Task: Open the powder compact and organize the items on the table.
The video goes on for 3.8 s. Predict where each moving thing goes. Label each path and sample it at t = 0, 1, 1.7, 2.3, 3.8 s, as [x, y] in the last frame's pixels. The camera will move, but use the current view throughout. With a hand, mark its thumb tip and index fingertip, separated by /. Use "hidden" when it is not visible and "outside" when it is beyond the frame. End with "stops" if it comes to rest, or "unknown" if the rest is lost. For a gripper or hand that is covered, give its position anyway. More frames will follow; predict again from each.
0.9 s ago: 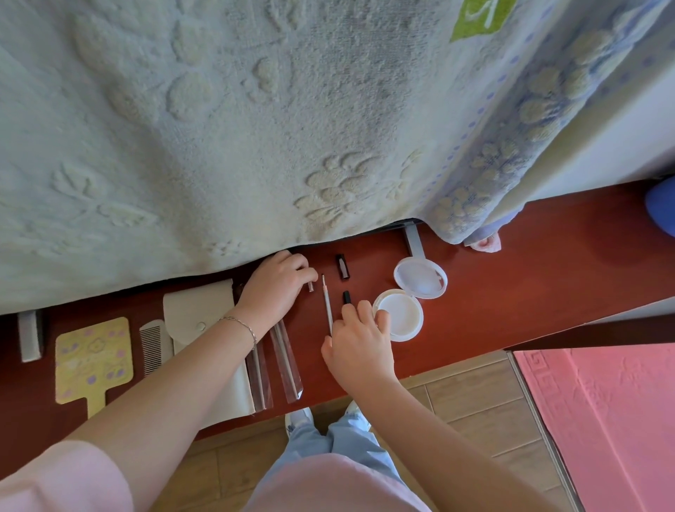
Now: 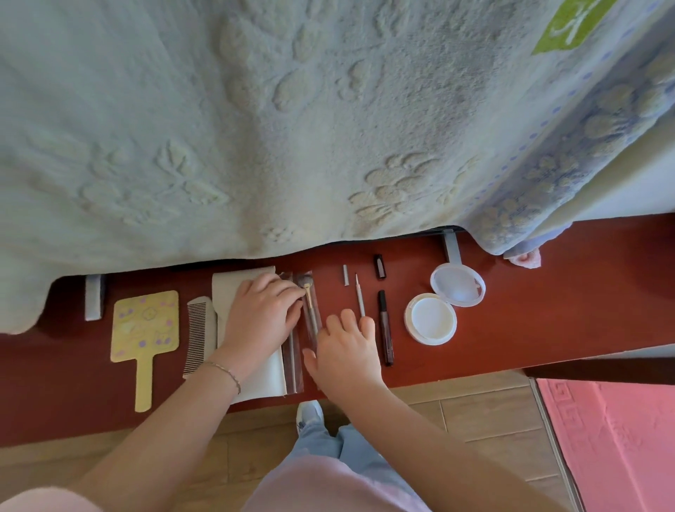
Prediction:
makeup brush in clear sleeve: [311, 320] [329, 317] stops
makeup brush in clear sleeve: [290, 343] [293, 332] [309, 329] [310, 317] [310, 317]
cream snap pouch: [234, 306] [234, 306] [234, 306] [257, 318] [271, 310]
yellow hand mirror: [145, 335] [145, 335] [145, 335] [145, 335] [155, 323]
left hand: [296, 305]/[299, 296] [276, 339]/[277, 308] [298, 327]/[293, 299] [248, 398]/[236, 351] [163, 395]/[155, 356]
right hand: [308, 341]/[324, 338] [328, 336]/[342, 338] [317, 346]/[324, 339] [261, 395]/[254, 347] [194, 367]/[200, 321]

